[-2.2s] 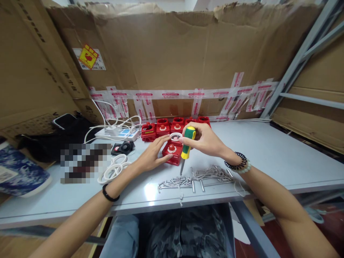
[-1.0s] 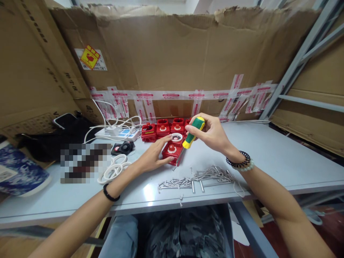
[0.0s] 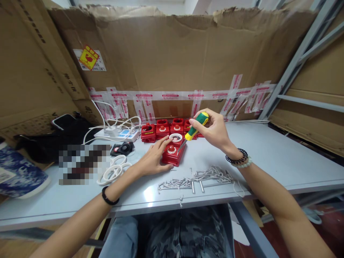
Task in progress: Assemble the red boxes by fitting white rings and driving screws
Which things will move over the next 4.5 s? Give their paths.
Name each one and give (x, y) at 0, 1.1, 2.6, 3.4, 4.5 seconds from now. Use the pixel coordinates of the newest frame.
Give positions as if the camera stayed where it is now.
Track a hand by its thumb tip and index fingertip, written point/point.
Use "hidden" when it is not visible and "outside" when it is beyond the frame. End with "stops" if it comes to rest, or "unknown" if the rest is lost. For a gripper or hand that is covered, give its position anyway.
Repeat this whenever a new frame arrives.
green and yellow screwdriver: (193, 130) (191, 133) (175, 130) stops
left hand: (173, 166)/(174, 138) (174, 159)/(175, 139) (180, 138)/(179, 137) stops
right hand: (189, 121)/(195, 120) (187, 124)/(192, 123) (173, 124)/(166, 116) (169, 123)/(173, 120) (172, 128)/(166, 118)

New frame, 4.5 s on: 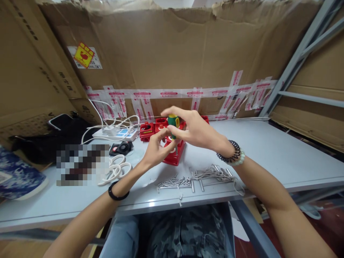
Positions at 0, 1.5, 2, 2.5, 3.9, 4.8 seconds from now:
green and yellow screwdriver: (174, 131) (177, 133) (168, 133) (171, 131) (204, 135) (215, 130)
left hand: (179, 139)/(177, 138) (181, 155)/(179, 136) (180, 156)/(180, 149) (180, 155)/(181, 141) (159, 156)/(170, 139) (205, 168)/(199, 170)
right hand: (169, 127)/(163, 117) (168, 125)/(173, 120) (159, 124)/(158, 118) (160, 124)/(167, 122) (196, 122)/(200, 123) (209, 113)/(214, 117)

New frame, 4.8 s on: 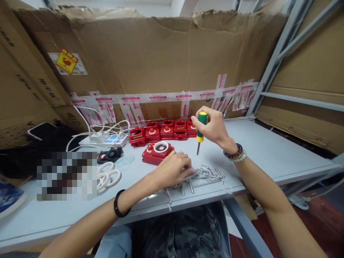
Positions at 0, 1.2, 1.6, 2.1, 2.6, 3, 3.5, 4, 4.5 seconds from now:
green and yellow screwdriver: (200, 132) (211, 125) (206, 139) (204, 136) (202, 121) (200, 121) (196, 122) (196, 122) (197, 125)
white string: hidden (181, 110) (186, 153) (181, 153) stops
left hand: (193, 170)/(188, 171) (176, 142)/(177, 150) (161, 140)/(162, 136) (167, 139)/(168, 135) (169, 136)/(167, 138) (168, 137)/(167, 132) (166, 134)/(169, 130) (166, 132)/(168, 130) (165, 130)/(168, 131)
right hand: (193, 116)/(199, 119) (193, 120)/(195, 121) (205, 147)/(204, 146) (195, 141)/(197, 140) (207, 103)/(209, 112) (203, 106)/(207, 112) (200, 108)/(204, 114) (201, 108)/(205, 114) (204, 114)/(208, 120)

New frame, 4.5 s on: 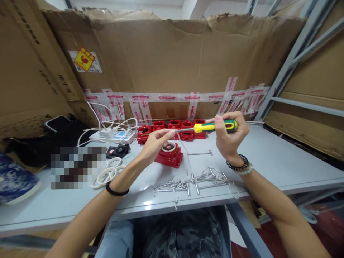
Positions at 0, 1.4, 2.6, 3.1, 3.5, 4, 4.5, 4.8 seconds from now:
green and yellow screwdriver: (208, 127) (210, 125) (200, 134) (199, 142) (199, 147) stops
red box with white ring: (169, 156) (156, 139) (161, 147) (161, 151) (162, 154) stops
left hand: (176, 130)/(177, 131) (160, 151)/(155, 129) (166, 157)/(162, 140) (166, 158)/(162, 143) (168, 163)/(167, 144) (174, 163)/(177, 160) stops
right hand: (216, 117)/(220, 122) (217, 111)/(219, 116) (202, 134)/(205, 127) (201, 139)/(204, 139) (198, 143)/(204, 145) (198, 147)/(202, 149) (199, 145)/(201, 145) (199, 144)/(204, 147)

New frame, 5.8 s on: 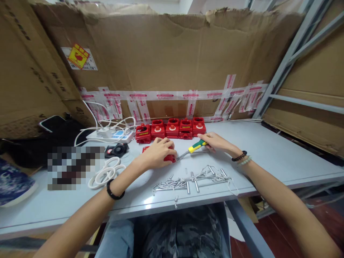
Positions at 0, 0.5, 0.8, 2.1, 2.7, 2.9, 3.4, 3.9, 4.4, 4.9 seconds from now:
green and yellow screwdriver: (196, 146) (213, 127) (224, 123) (217, 138) (248, 125) (246, 121) (228, 118) (205, 126) (213, 119) (218, 125)
red box with white ring: (162, 154) (166, 155) (165, 153) (214, 144) (241, 130) (239, 125) (245, 124) stops
red box base: (199, 133) (199, 133) (199, 133) (199, 133) (199, 133) (199, 133) (199, 133) (199, 133) (199, 133) (202, 140)
red box cover: (199, 125) (199, 125) (199, 125) (199, 125) (199, 125) (199, 125) (199, 125) (199, 125) (199, 125) (203, 132)
left hand: (173, 161)/(176, 159) (170, 162)/(177, 145) (164, 160)/(168, 139) (179, 152)/(180, 134) (169, 158)/(171, 143) (168, 159)/(171, 144) (168, 160)/(172, 145) (168, 163)/(171, 148) stops
right hand: (197, 135)/(207, 145) (217, 116)/(222, 125) (230, 109)/(234, 119) (211, 150)/(203, 137) (237, 130)/(244, 124) (236, 125)/(244, 120) (218, 120)/(222, 117) (195, 131)/(202, 123) (201, 117)/(206, 113) (202, 125)/(207, 128)

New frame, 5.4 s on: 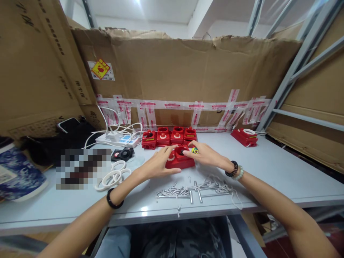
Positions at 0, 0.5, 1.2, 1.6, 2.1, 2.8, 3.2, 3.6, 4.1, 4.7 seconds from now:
green and yellow screwdriver: (195, 151) (200, 157) (212, 162) (212, 162) (212, 162) (212, 162) (212, 162) hidden hidden hidden
red box base: (180, 163) (175, 168) (179, 166) (175, 165) stops
red box cover: (180, 154) (176, 157) (201, 138) (201, 142) (199, 144) (196, 148) (195, 148) (195, 149) (197, 148) (195, 151)
white plastic ring: hidden hidden hidden hidden hidden (109, 181) (107, 186) (105, 188) (181, 149) (183, 152)
left hand: (180, 170)/(178, 146) (178, 168)/(176, 148) (184, 159)/(181, 138) (175, 177)/(174, 178) (138, 151)/(137, 150) (119, 180)/(120, 169) (121, 179)/(122, 176) (113, 194)/(114, 177) (184, 158)/(181, 138) (188, 164)/(184, 140)
right hand: (185, 149)/(189, 148) (194, 158)/(196, 157) (201, 143)/(200, 131) (204, 137)/(203, 129) (199, 142)/(200, 132) (194, 152)/(195, 135) (194, 154)/(194, 137) (193, 155)/(194, 136) (192, 167)/(193, 135) (190, 171)/(191, 136)

